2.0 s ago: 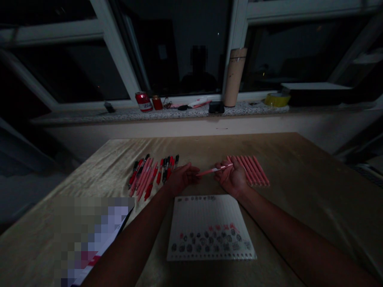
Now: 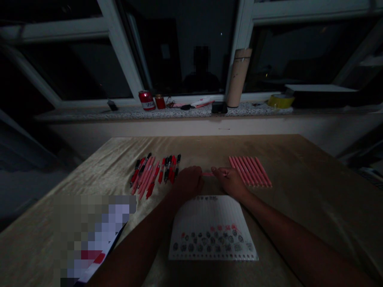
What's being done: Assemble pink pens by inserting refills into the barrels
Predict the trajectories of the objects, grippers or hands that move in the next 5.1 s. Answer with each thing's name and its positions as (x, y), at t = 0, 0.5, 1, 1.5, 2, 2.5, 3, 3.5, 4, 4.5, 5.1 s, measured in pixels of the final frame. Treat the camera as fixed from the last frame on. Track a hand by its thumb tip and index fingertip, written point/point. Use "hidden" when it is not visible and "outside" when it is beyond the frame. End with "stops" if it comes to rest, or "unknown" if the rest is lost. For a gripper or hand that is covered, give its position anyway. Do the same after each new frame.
pink pen body with clip: (214, 173) (212, 178) (210, 176) (208, 172) (209, 171) (208, 171) (208, 171) (208, 174) (208, 174) stops
left hand: (203, 179)/(201, 177) (202, 181)/(199, 181) (200, 179)/(197, 178) (202, 178)/(202, 172) (198, 170)/(197, 176) (196, 168)/(194, 180) (197, 168)/(194, 180) (198, 168)/(193, 182) (198, 169)/(194, 182) (198, 170)/(194, 182) (200, 172)/(195, 185)
right hand: (213, 170)/(222, 182) (211, 172)/(218, 184) (211, 176)/(212, 180) (211, 176)/(208, 174) (212, 175)/(210, 172) (211, 175)/(208, 173) (209, 176)/(208, 171) (211, 176)/(211, 176) (210, 177)/(210, 177) (209, 181)/(207, 178) (209, 181)/(206, 179)

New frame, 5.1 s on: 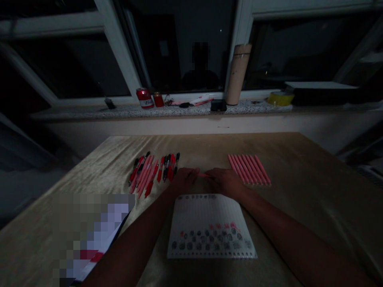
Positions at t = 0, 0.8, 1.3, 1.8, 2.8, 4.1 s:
pink front barrel section: (201, 175) (201, 172) (201, 173) (200, 172) (198, 172) (193, 167)
left hand: (199, 170)/(194, 183) (199, 170)/(195, 177) (198, 168)/(193, 181) (199, 170)/(195, 177) (193, 165)/(189, 178) (187, 161)/(187, 173)

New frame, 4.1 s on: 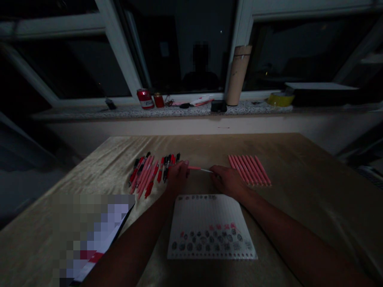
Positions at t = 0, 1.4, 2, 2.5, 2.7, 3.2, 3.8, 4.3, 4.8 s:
pink front barrel section: (193, 167) (195, 169) (201, 168) stops
thin white pen refill: (206, 171) (210, 169) (208, 173) (207, 175) (206, 172) (197, 164) (201, 171) stops
left hand: (187, 161)/(187, 174) (198, 168)/(193, 174) (196, 170)/(197, 169) (203, 176)/(207, 169) (200, 172)/(202, 173) (185, 161)/(186, 166) (199, 172)/(198, 171) stops
right hand: (213, 175)/(210, 175) (214, 173)/(214, 174) (213, 177)/(211, 176) (212, 179)/(208, 176) (213, 178)/(208, 174) (214, 177)/(211, 175) (213, 178)/(209, 175) (213, 179)/(212, 178) (209, 176)/(204, 168)

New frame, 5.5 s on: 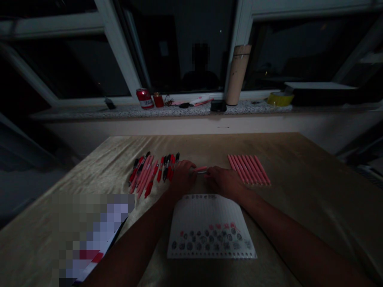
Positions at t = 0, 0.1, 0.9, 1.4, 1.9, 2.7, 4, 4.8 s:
left hand: (198, 171)/(195, 169) (197, 171)/(195, 168) (203, 179)/(206, 169) (202, 179)/(204, 173) (199, 179)/(201, 174) (203, 178)/(205, 172) (201, 177)/(207, 169) (200, 176)/(207, 168)
right hand: (209, 179)/(209, 175) (210, 181)/(208, 176) (210, 181)/(208, 178) (211, 181)/(209, 177) (212, 180)/(213, 177) (211, 184)/(211, 181) stops

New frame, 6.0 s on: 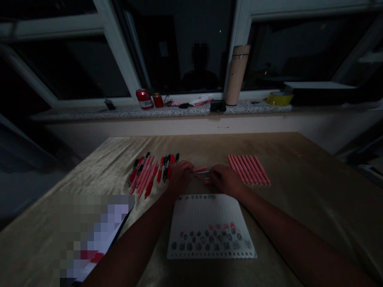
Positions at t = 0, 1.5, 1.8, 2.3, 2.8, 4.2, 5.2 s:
left hand: (190, 168)/(192, 174) (194, 167)/(198, 169) (188, 163)/(193, 164) (200, 178)/(203, 172) (198, 177)/(202, 173) (197, 180)/(197, 176) (197, 179)/(196, 180)
right hand: (211, 175)/(211, 177) (232, 153)/(223, 155) (240, 153)/(229, 154) (231, 154)/(221, 159) (212, 175)/(208, 174) (212, 178)/(208, 178) (211, 179)/(207, 179)

